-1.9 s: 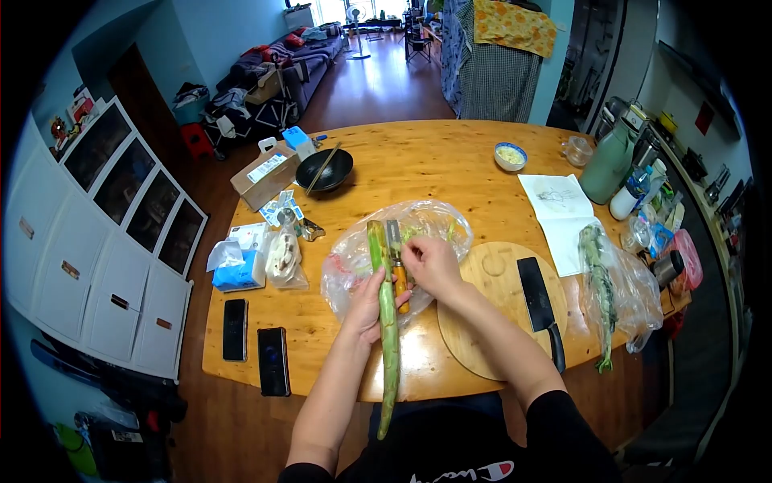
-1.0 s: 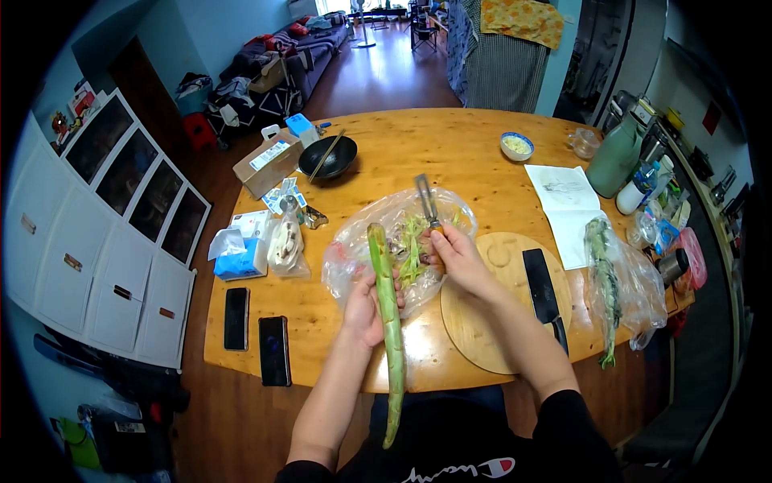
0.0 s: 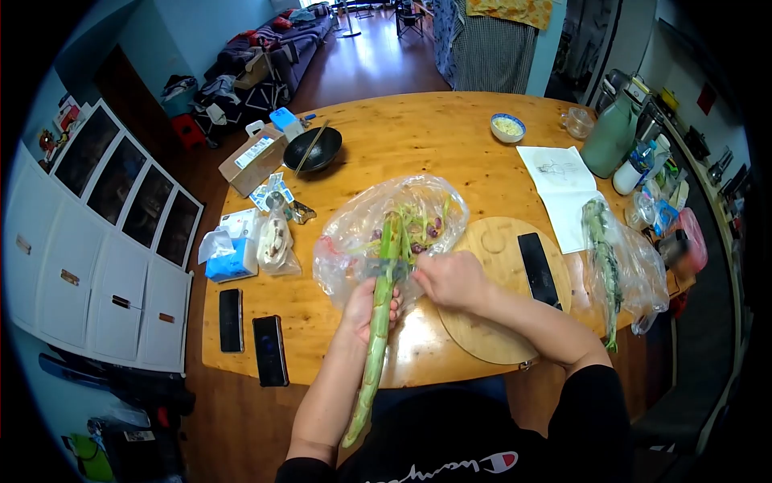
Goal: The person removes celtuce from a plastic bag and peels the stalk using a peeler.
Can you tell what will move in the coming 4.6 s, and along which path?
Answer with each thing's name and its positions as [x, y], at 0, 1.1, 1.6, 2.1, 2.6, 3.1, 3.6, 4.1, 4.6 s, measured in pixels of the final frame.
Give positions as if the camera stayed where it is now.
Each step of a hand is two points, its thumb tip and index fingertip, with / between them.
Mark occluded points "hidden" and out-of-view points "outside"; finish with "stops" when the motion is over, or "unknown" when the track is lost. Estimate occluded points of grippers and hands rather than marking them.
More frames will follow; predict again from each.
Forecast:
long green celtuce stalk: [379, 324] [371, 319] [372, 321] [369, 326] stops
metal peeler with orange handle: [408, 267] [391, 288] [399, 278] [406, 245] [409, 238] [430, 220] [395, 289] [401, 269] [415, 236]
left hand: [377, 270]/[399, 278] [356, 263]/[381, 277] [368, 269]/[388, 288] [370, 271]/[387, 282] [369, 273]/[386, 287] [353, 271]/[378, 289] [365, 270]/[387, 289] [369, 272]/[386, 294] [369, 279]/[386, 295]
right hand: [414, 279]/[430, 276] [400, 289]/[415, 285] [404, 283]/[421, 281] [409, 247]/[425, 252] [411, 238]/[425, 246] [431, 220]/[443, 230] [398, 294]/[417, 291] [407, 272]/[423, 273] [419, 235]/[432, 244]

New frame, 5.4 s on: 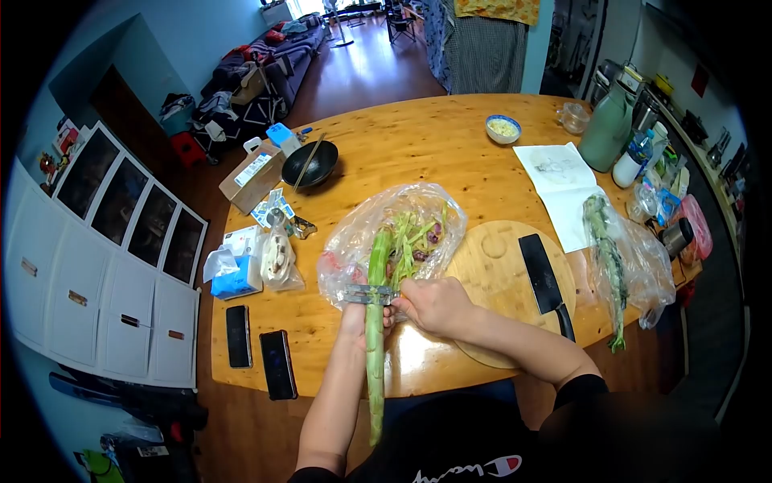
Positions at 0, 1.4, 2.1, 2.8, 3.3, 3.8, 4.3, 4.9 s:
metal peeler with orange handle: [391, 296] [420, 233] [397, 291] [424, 236] [393, 241] [387, 299] [406, 255] [380, 249]
left hand: [367, 281]/[388, 296] [361, 278]/[382, 289] [373, 287]/[387, 300] [366, 280]/[386, 286] [362, 273]/[387, 283] [358, 273]/[383, 268] [367, 279]/[384, 296] [366, 270]/[389, 296]
right hand: [397, 302]/[413, 297] [426, 232]/[433, 243] [402, 295]/[419, 291] [424, 244]/[440, 250] [383, 266]/[390, 269] [393, 304]/[409, 298] [409, 260]/[424, 261] [377, 267]/[390, 254]

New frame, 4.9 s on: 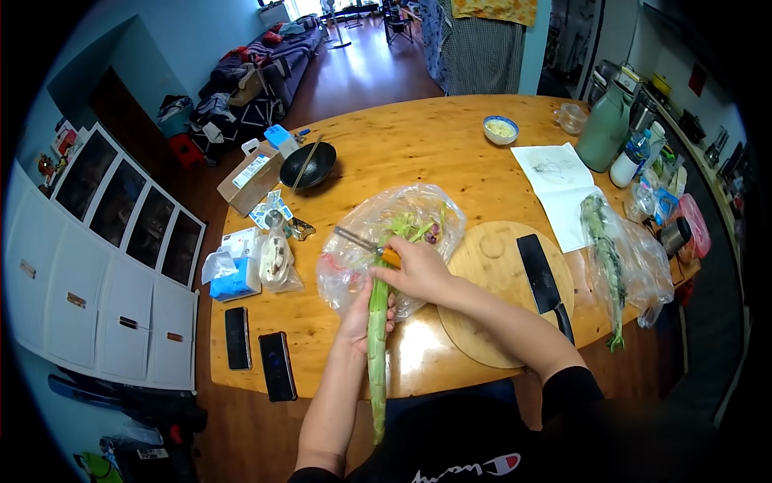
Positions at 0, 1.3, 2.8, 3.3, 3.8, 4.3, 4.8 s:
long green celtuce stalk: [376, 338] [360, 338] [376, 344] [370, 342] stops
metal peeler with orange handle: [379, 250] [415, 227] [395, 285] [419, 240] [410, 229] [394, 290] [421, 245]
right hand: [376, 268]/[389, 255] [416, 234]/[426, 240] [399, 292]/[414, 288] [419, 243]/[432, 246] [403, 245]/[418, 233] [398, 297]/[415, 292] [424, 247]/[435, 252]

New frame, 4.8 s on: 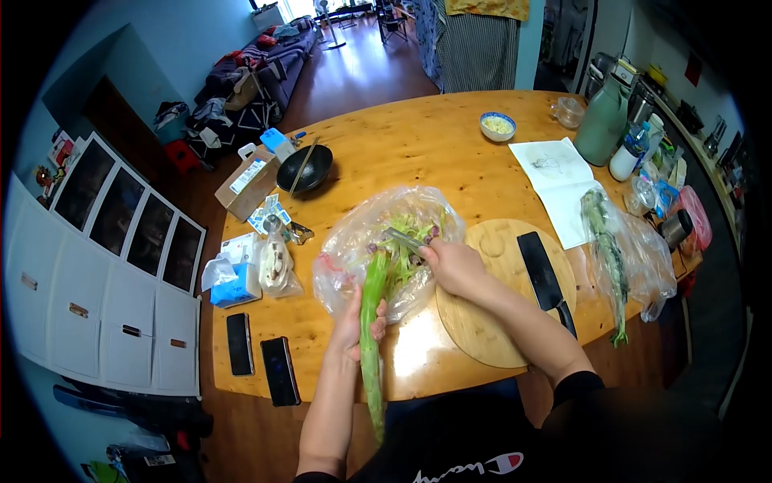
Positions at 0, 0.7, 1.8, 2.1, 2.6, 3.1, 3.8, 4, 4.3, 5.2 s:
metal peeler with orange handle: [420, 246] [406, 232] [410, 253] [402, 259] [417, 246] [403, 256] [412, 238] [396, 272] [409, 251] [400, 265]
left hand: [361, 286]/[380, 298] [362, 289]/[374, 290] [361, 293]/[378, 304] [364, 290]/[379, 296] [372, 289]/[384, 296] [371, 287]/[381, 290] [372, 286]/[385, 286] [376, 288]/[388, 284] [374, 289]/[382, 284] [381, 296]/[385, 285]
right hand: [423, 249]/[435, 253] [404, 254]/[421, 240] [410, 261]/[425, 265] [409, 261]/[424, 263] [418, 250]/[433, 254] [406, 264]/[422, 266] [416, 246]/[431, 253] [402, 276]/[420, 273] [412, 256]/[427, 256] [404, 269]/[421, 266]

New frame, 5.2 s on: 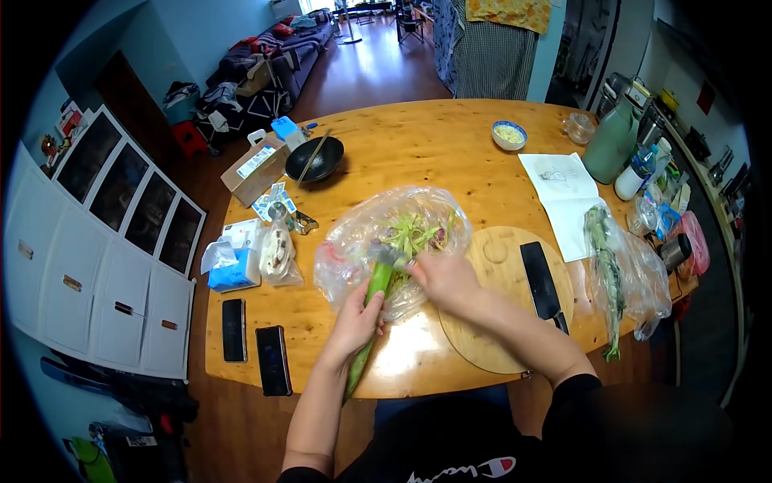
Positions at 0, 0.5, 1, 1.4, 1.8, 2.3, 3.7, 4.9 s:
long green celtuce stalk: [367, 326] [386, 286] [372, 286] [368, 320] [365, 338] [364, 345] stops
metal peeler with orange handle: [405, 263] [416, 252] [399, 263] [404, 258] [415, 250] [398, 270] [417, 254] [408, 255]
left hand: [384, 292]/[388, 281] [385, 297]/[379, 273] [373, 295]/[365, 270] [378, 297]/[378, 281] [373, 294]/[383, 288] [367, 294]/[379, 298] [363, 289]/[391, 293] [352, 289]/[375, 305]
right hand: [409, 267]/[426, 266] [418, 255]/[433, 258] [404, 270]/[421, 271] [408, 268]/[423, 271] [415, 253]/[429, 258] [404, 278]/[419, 280] [421, 264]/[433, 268] [413, 266]/[426, 270]

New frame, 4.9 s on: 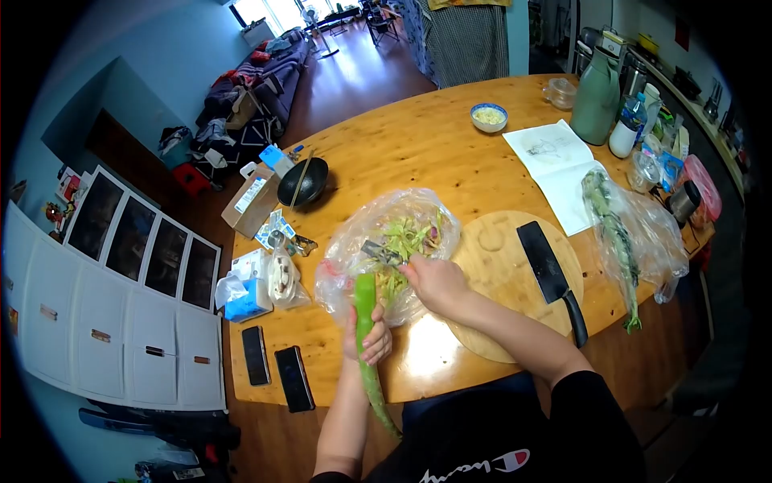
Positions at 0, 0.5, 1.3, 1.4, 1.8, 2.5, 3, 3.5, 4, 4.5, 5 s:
long green celtuce stalk: [367, 355] [357, 345] [361, 342] [359, 344] [358, 343] [345, 339] [331, 339] [197, 364] [381, 312] [386, 299] [384, 302]
metal peeler with orange handle: [398, 261] [406, 268] [404, 265] [396, 268] [395, 267] [391, 249] [362, 238] [391, 247] [384, 209] [383, 210] [399, 335]
left hand: [348, 302]/[371, 314] [365, 307]/[379, 297] [374, 305]/[372, 282] [370, 305]/[369, 282] [353, 299]/[373, 296] [316, 289]/[349, 282] [314, 283]/[322, 285] [122, 361]/[152, 333] [391, 366]/[366, 336] [371, 300]/[397, 289] [366, 294]/[393, 291]
right hand: [404, 271]/[419, 272] [413, 272]/[427, 275] [408, 266]/[423, 273] [402, 270]/[419, 278] [400, 271]/[415, 277] [393, 246]/[396, 271] [365, 235]/[364, 259] [379, 263]/[390, 276] [360, 222]/[361, 225] [371, 234]/[383, 234] [407, 340]/[419, 327]

